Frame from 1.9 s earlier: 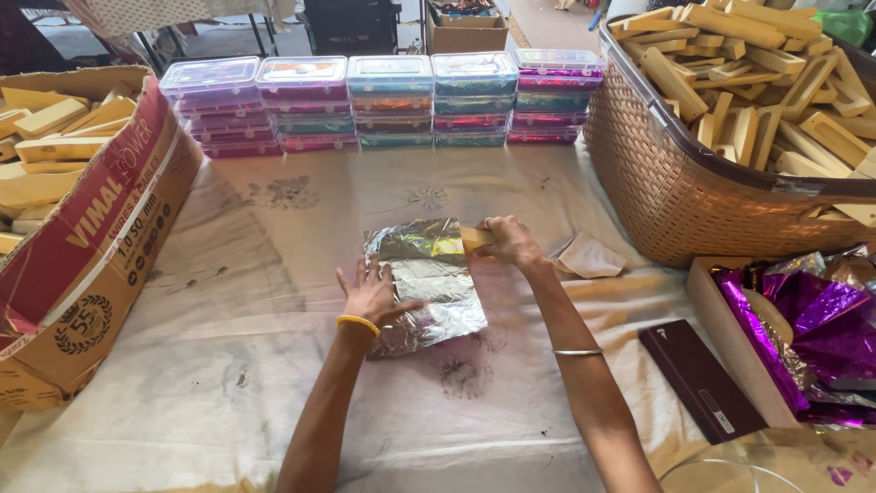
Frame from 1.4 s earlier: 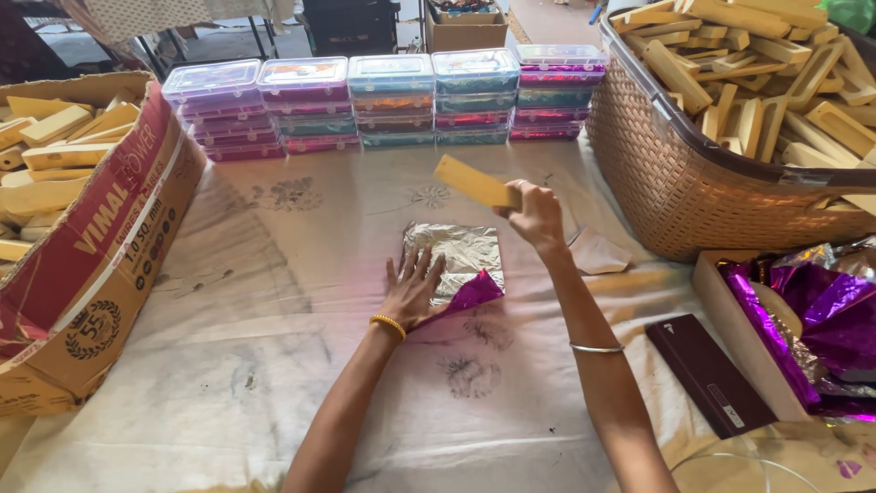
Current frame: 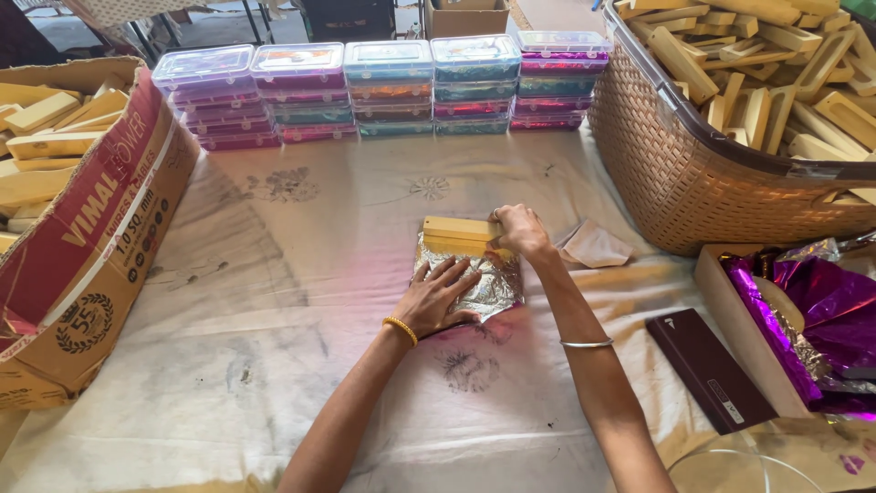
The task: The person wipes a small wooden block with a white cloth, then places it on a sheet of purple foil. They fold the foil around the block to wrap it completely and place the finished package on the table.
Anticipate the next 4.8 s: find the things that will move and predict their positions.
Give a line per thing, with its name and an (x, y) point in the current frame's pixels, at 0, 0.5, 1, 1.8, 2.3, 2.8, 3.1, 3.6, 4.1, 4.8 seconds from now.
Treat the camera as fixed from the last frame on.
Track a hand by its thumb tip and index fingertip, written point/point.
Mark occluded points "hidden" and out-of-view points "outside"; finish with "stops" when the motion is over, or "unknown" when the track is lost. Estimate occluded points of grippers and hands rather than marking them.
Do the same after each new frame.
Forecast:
small wooden block: (461, 230) (462, 233) (461, 243) (450, 233) (452, 236) (450, 234) (451, 233) (454, 241) stops
purple and silver foil sheet: (468, 271) (469, 271) (468, 271) (466, 272) (454, 259) (447, 262) (452, 266) (454, 258) (449, 251) (450, 250)
left hand: (480, 319)/(479, 270) (479, 318)/(479, 271) (478, 318)/(479, 272) (460, 272)/(456, 252) (431, 248)/(417, 221) (434, 249)/(410, 212) (457, 256)/(426, 201) (441, 242)/(435, 226) (430, 242)/(431, 231) (437, 246)/(431, 234)
right hand: (490, 248)/(492, 220) (479, 238)/(488, 218) (474, 246)/(480, 220) (460, 246)/(467, 217) (459, 246)/(468, 219) (463, 246)/(467, 219) (464, 243)/(468, 217) (459, 252)/(469, 224) (456, 249)/(469, 228) (467, 245)/(465, 220)

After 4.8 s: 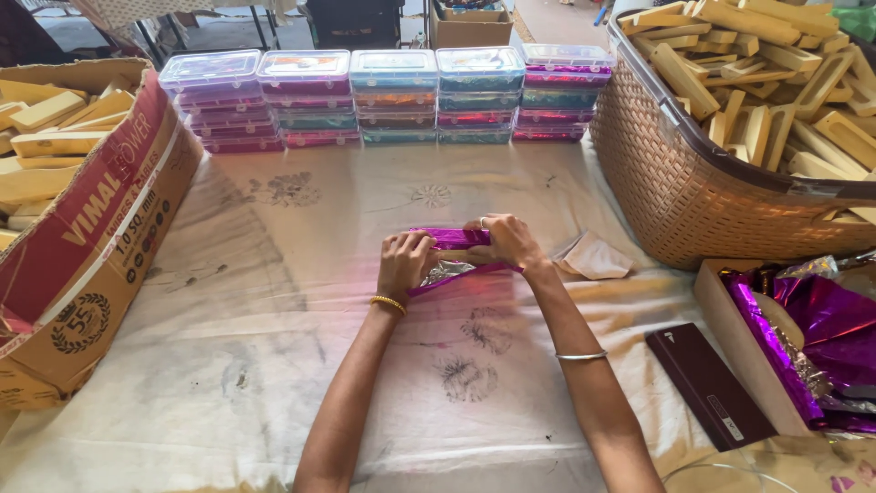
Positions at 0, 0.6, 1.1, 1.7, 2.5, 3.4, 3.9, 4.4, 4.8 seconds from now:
left hand: (438, 251)/(433, 239) (429, 248)/(438, 236) (442, 268)/(440, 243) (444, 272)/(440, 245) (427, 268)/(439, 252) (431, 261)/(439, 258) (441, 269)/(444, 235) (438, 266)/(440, 250) (438, 265)/(438, 236)

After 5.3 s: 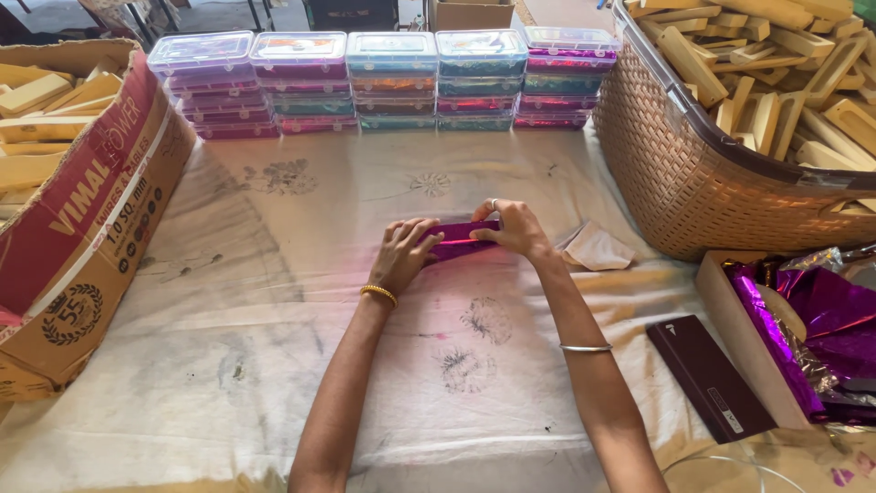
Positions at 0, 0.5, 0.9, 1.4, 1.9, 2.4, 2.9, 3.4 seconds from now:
small wooden block: (458, 234) (459, 240) (457, 241) (456, 223) (460, 226) (459, 228) (510, 187) (518, 195)
purple and silver foil sheet: (458, 240) (459, 245) (457, 244) (456, 224) (460, 227) (459, 228) (510, 187) (516, 195)
left hand: (437, 257)/(441, 232) (443, 271)/(439, 224) (441, 273)/(441, 223) (431, 258)/(440, 216) (432, 250)/(440, 231) (429, 249)/(434, 245) stops
right hand: (472, 234)/(477, 216) (475, 246)/(476, 217) (477, 252)/(473, 222) (472, 238)/(480, 211) (478, 232)/(482, 212) (488, 245)/(478, 220) (525, 196)/(540, 175) outside

